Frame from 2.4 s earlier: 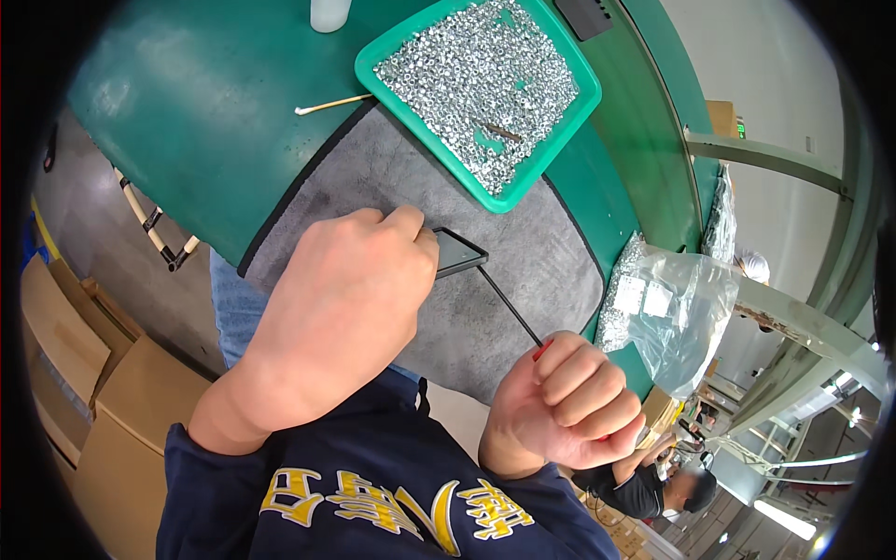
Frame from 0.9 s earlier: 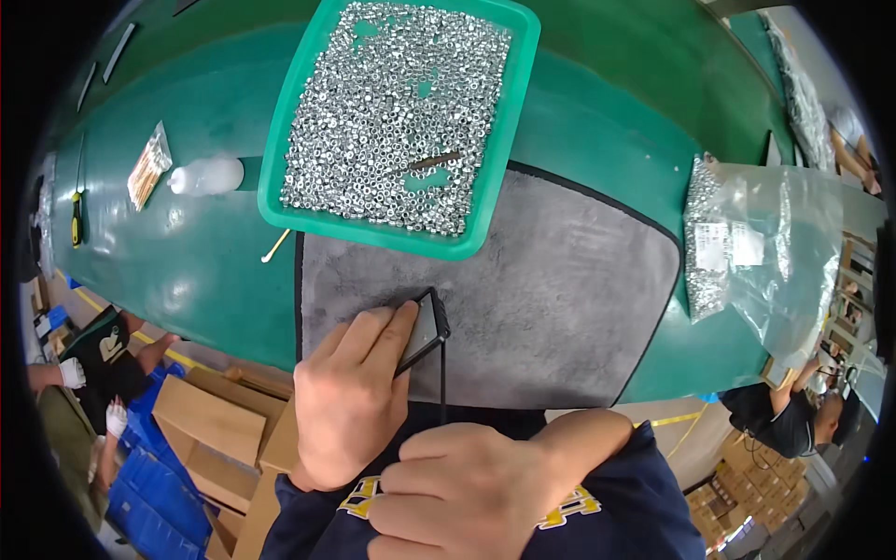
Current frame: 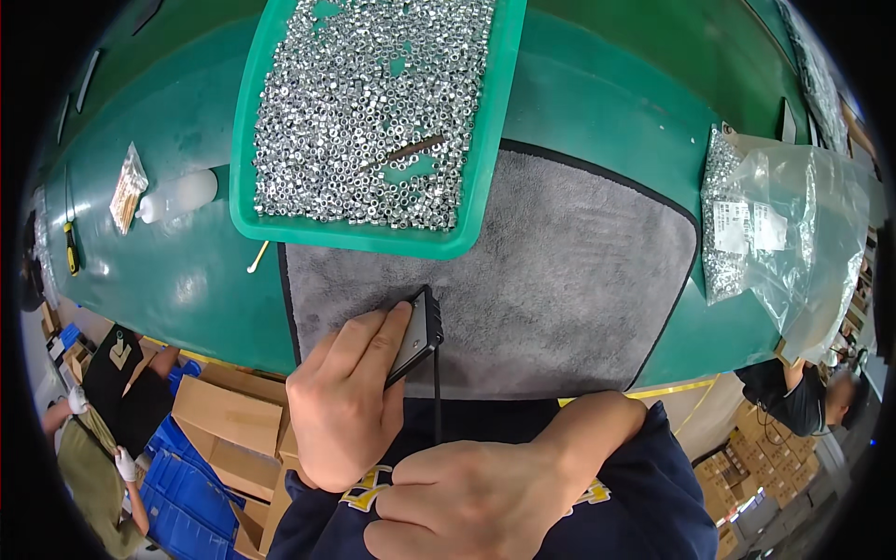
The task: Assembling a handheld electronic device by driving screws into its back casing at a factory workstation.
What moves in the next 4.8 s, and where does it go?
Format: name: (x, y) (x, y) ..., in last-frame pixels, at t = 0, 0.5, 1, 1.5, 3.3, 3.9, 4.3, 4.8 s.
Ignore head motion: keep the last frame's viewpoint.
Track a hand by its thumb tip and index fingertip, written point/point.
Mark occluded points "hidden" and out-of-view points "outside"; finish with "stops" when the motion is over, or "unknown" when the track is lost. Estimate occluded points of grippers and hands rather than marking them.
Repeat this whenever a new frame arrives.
black device casing with silver plate: (407, 343) (409, 344) (411, 345) (414, 345) (389, 368) (422, 338) (417, 332) (419, 329)
red and black screwdriver: (438, 444) (438, 443) (437, 442) (437, 441) (594, 270) stops

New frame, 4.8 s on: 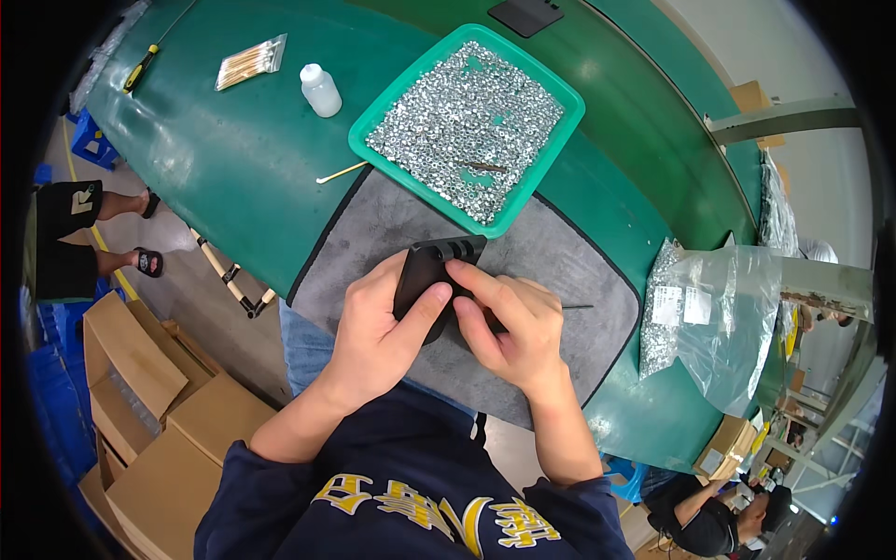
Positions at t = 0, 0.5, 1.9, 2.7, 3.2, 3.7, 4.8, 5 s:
black device casing with silver plate: (433, 284) hidden (425, 287) (452, 286) stops

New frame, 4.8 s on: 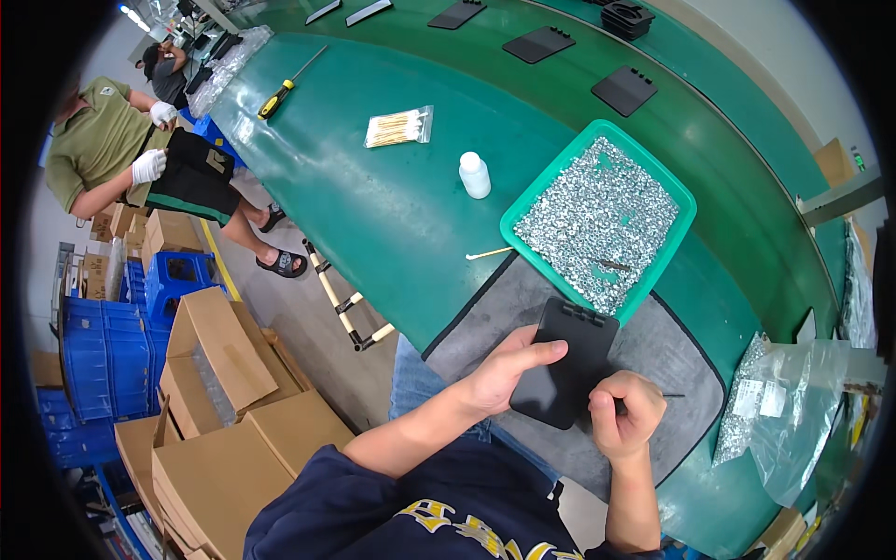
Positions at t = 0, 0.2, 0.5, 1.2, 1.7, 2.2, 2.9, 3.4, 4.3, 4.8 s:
black device casing with silver plate: (564, 363) (564, 363) (564, 363) (564, 363) (566, 363) (538, 350) (730, 186) (686, 138) stops
black device casing with silver plate: (806, 328) (806, 328) (806, 328) (806, 328) (806, 328) (806, 328) (806, 328) (806, 328) (778, 186) (481, 467)
right hand: (590, 389)/(601, 389) (590, 389)/(602, 389) (590, 388)/(602, 386) (588, 388)/(603, 382) (590, 387)/(605, 380) (560, 404)/(578, 416) (745, 198)/(732, 214) (780, 239)/(785, 245) (783, 203)/(780, 194) (469, 452)/(481, 455)

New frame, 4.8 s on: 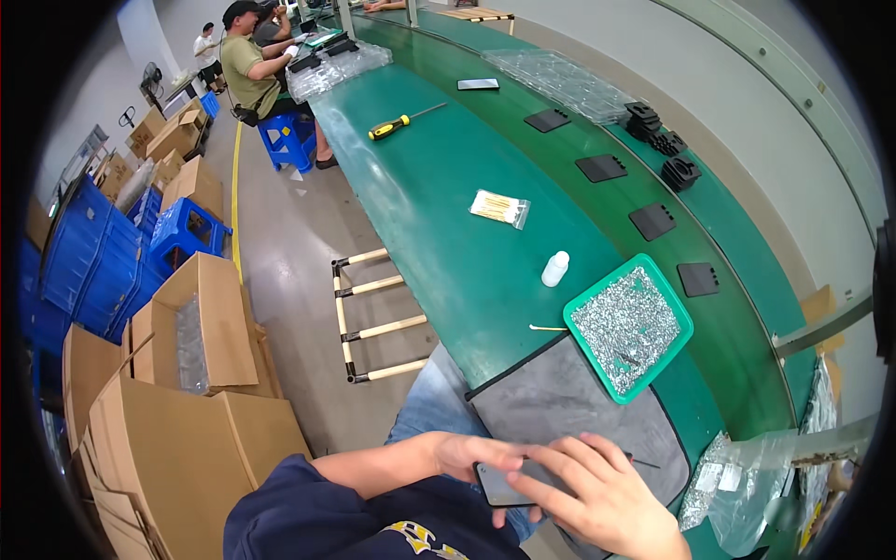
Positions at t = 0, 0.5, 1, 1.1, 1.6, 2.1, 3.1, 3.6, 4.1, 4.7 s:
black device casing with silver plate: (521, 480) (550, 438) (559, 420) (556, 419) (542, 404) (538, 417) (550, 403) stops
left hand: (520, 450)/(561, 469) (547, 460)/(576, 447) (555, 395)/(599, 400) (549, 377)/(597, 395) (527, 366)/(579, 385) (512, 379)/(560, 380) (515, 346)/(592, 381) (509, 346)/(590, 381) (510, 346)/(591, 381) (517, 348)/(587, 379)
right hand: (526, 459)/(540, 460) (627, 372)/(633, 341) (620, 353)/(622, 343) (619, 352)/(620, 345) (620, 347)/(618, 343) (624, 347)/(620, 340) (616, 348)/(612, 340) unknown

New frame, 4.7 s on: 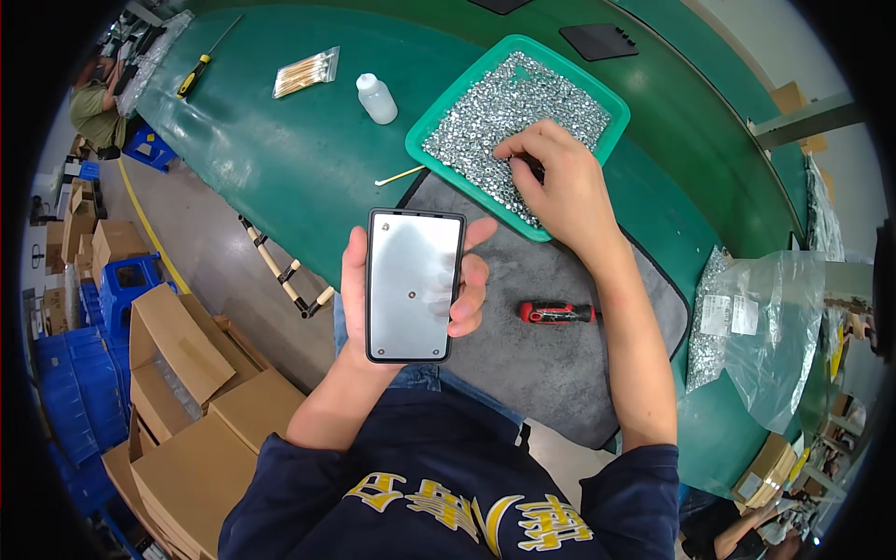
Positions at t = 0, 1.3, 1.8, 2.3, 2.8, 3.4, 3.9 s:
black device casing with silver plate: (414, 287) (458, 315) (422, 252) (456, 261) (478, 289) (493, 296) (496, 298)
small silver nut: hidden hidden hidden (503, 168) (520, 273) hidden hidden
left hand: (352, 223)/(486, 221) (446, 341)/(471, 290) (445, 273)/(442, 206) (452, 284)/(470, 227) (451, 312)/(473, 263) (460, 322)/(480, 271) (460, 323)/(481, 276)
right hand: (525, 166)/(511, 158) (516, 170)/(500, 165) (526, 166)/(507, 160) (510, 183)/(505, 166) (525, 289)/(518, 269) (512, 307)/(506, 274) (506, 304)/(494, 277)

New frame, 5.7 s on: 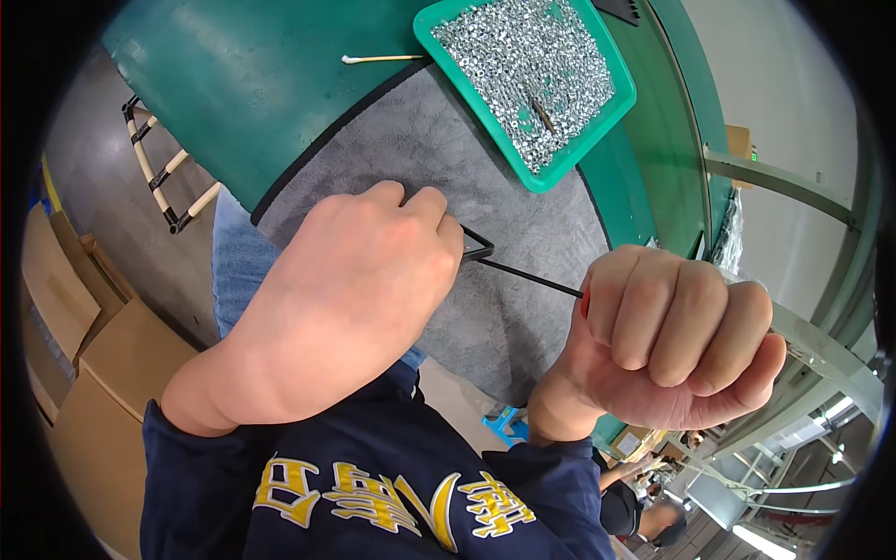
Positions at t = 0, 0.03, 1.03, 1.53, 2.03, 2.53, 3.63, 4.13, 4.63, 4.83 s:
red and black screwdriver: (585, 295) (585, 295) (592, 293) (565, 347) (503, 374) (548, 298) (522, 367) (468, 359) (584, 293) (587, 311)
right hand: (778, 349)/(703, 400) (777, 347)/(704, 399) (756, 328)/(690, 373) (682, 412)/(613, 434) (561, 535)/(489, 500) (769, 360)/(629, 431) (615, 466)/(540, 475) (454, 532)/(418, 488) (756, 316)/(669, 387) (737, 343)/(662, 394)

